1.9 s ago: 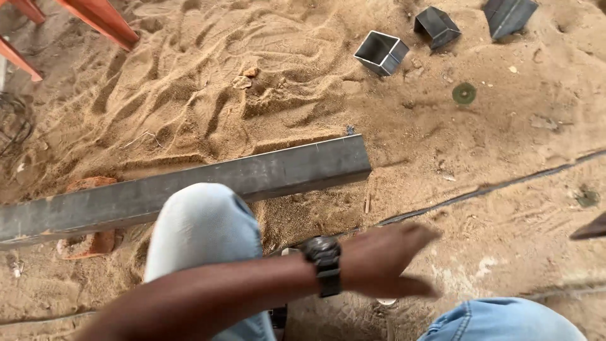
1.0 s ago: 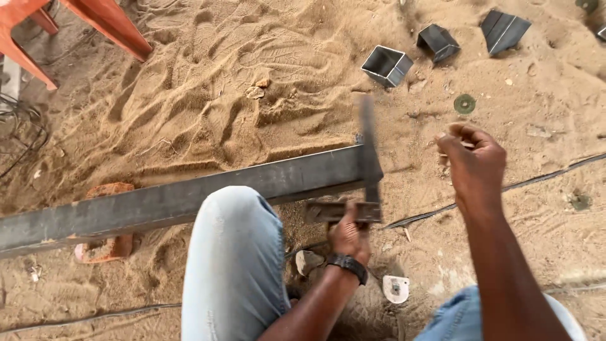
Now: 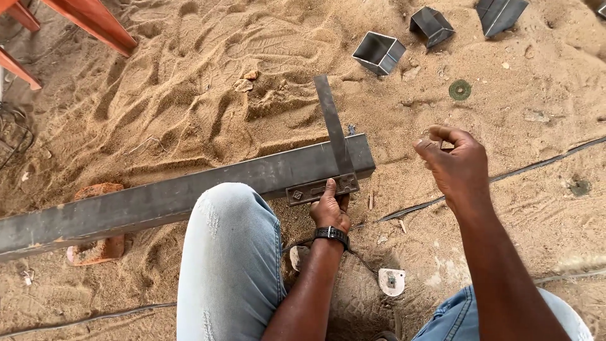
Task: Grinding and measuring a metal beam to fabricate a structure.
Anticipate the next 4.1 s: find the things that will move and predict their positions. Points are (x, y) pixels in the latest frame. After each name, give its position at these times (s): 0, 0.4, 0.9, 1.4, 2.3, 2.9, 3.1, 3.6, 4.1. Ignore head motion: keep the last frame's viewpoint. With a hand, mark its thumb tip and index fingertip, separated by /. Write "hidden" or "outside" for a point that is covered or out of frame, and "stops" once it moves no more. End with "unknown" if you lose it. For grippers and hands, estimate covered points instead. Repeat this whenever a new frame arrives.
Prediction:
small white chalk stick: hidden hidden hidden hidden hidden (397, 136) (380, 141) (355, 137) (353, 136)
right hand: (416, 147)/(431, 133) (410, 144)/(421, 132) (411, 139)/(415, 128) (415, 139)/(417, 129) (408, 143)/(407, 133) (398, 143)/(394, 133) (384, 145)/(385, 141) (360, 141)/(362, 137) (358, 139)/(359, 135)

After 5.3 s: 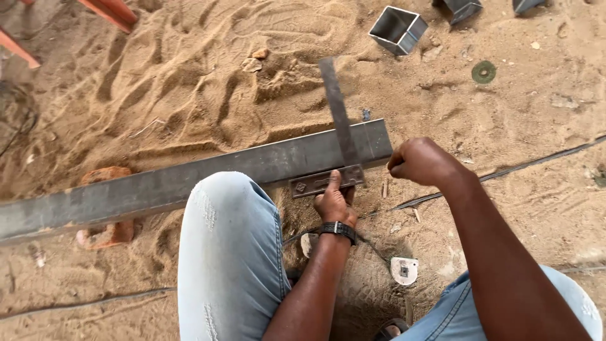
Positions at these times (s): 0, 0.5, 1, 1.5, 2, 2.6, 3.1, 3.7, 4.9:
metal try square: (347, 145) (331, 148) stops
small white chalk stick: hidden hidden hidden hidden hidden (343, 129) (340, 130) (348, 160) (346, 148)
left hand: (332, 173)/(334, 182) (319, 175)/(319, 181) stops
right hand: (392, 173)/(390, 170) (377, 173)/(377, 169) (378, 173)/(377, 169) (376, 172)/(375, 167) (374, 170)/(373, 166) (351, 131)/(350, 129) (344, 131)/(345, 126) (353, 161)/(353, 160) (351, 150)/(350, 148)

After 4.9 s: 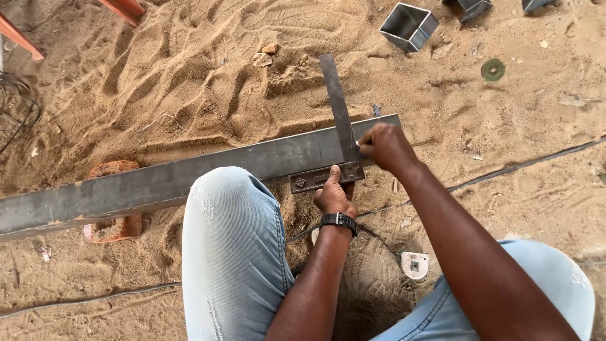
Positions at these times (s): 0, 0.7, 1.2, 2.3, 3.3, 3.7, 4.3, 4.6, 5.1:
metal try square: (347, 141) (407, 190) (415, 224) (428, 227) stops
small white chalk stick: (358, 143) hidden hidden hidden hidden hidden (404, 163) (340, 133) (333, 131)
white tape measure: (414, 265) (414, 265) (414, 265) (368, 125) (257, 141) (256, 141) (262, 141) (266, 140) (268, 140)
left hand: (333, 167)/(333, 178) (378, 211)/(382, 222) (405, 257)/(379, 245) (375, 143)/(379, 123) (262, 142)/(259, 144) (261, 142)/(258, 142) (265, 138)/(263, 140) stops
right hand: (362, 145)/(361, 143) (447, 220)/(447, 230) (471, 235)/(467, 232) (391, 132)/(388, 129) (505, 170)/(511, 166) (507, 171)/(511, 168) (411, 171)/(412, 165) (343, 140)/(345, 135) (335, 135)/(338, 128)

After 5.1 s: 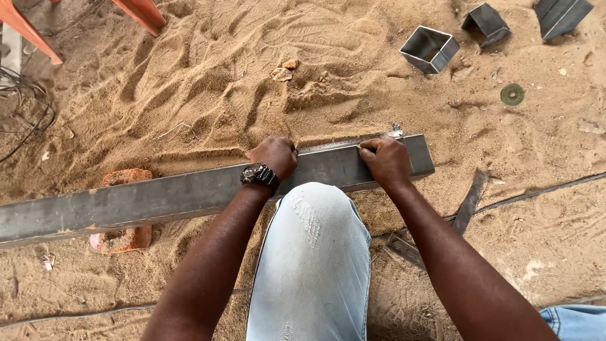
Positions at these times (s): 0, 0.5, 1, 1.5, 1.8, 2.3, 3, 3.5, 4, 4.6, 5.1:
metal try square: (463, 218) (463, 218) (463, 218) (463, 218) (493, 274) outside (470, 142) (354, 183) (357, 181) (356, 178) (358, 175)
small white chalk stick: (359, 147) (359, 150) (423, 155) hidden hidden hidden (468, 184) (442, 197) (435, 201) (434, 176) (360, 153)
white tape measure: (292, 152) (293, 153) (294, 153) (349, 118) (373, 206) (402, 316) stops
left hand: (293, 150)/(291, 152) (295, 150)/(293, 154) (299, 153)/(292, 151) (377, 140)/(358, 85) (445, 264)/(441, 241) (425, 292)/(426, 241) (389, 138)/(400, 126) (323, 208)/(321, 191) (323, 209)/(327, 187) (322, 199)/(322, 190) (322, 206)/(325, 189)
right hand: (361, 151)/(364, 144) (360, 152)/(363, 146) (424, 162)/(427, 157) (454, 221)/(461, 231) (423, 239)/(427, 249) (442, 233)/(451, 233) (483, 154)/(467, 168) (445, 178)/(441, 185) (437, 185)/(436, 188) (431, 187)/(436, 174) (365, 156)/(366, 152)

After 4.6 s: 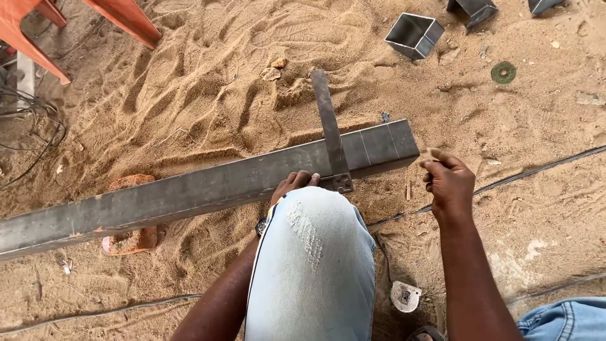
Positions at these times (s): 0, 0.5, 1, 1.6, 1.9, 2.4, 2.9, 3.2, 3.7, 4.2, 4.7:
metal try square: (335, 152) (337, 150) (336, 147) (337, 149) (338, 148) (338, 150) (338, 152) (332, 155) (348, 172) (385, 173) (442, 161)
small white chalk stick: (429, 154) (354, 138) (347, 134) (358, 138) (363, 140) (346, 138) hidden hidden hidden hidden hidden
left hand: (318, 185)/(318, 177) (320, 192)/(322, 176) (318, 186)/(323, 174) (319, 191)/(321, 172) (319, 192)/(321, 174) (318, 190)/(320, 175) (317, 191)/(319, 174) (318, 196)/(315, 176) (315, 211)/(314, 196) (300, 174)/(286, 159) (360, 212)/(352, 187)
right hand: (426, 165)/(430, 152) (359, 141)/(360, 137) (350, 136)/(350, 130) (364, 179)/(361, 179) (367, 144)/(369, 142) (351, 142)/(350, 136) (385, 204)/(381, 210) (394, 205)/(384, 203) (337, 196)/(334, 202) (369, 194)/(372, 190) (413, 170)/(422, 168)

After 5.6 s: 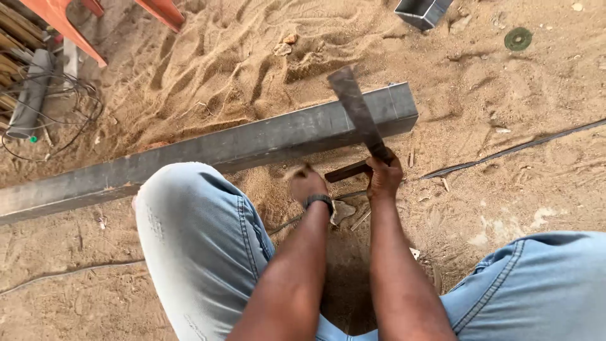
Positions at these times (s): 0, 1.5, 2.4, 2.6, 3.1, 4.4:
metal try square: (371, 137) (350, 144) (346, 145) stops
right hand: (367, 160)/(378, 149) (355, 164)/(357, 158) (363, 169)/(366, 164) stops

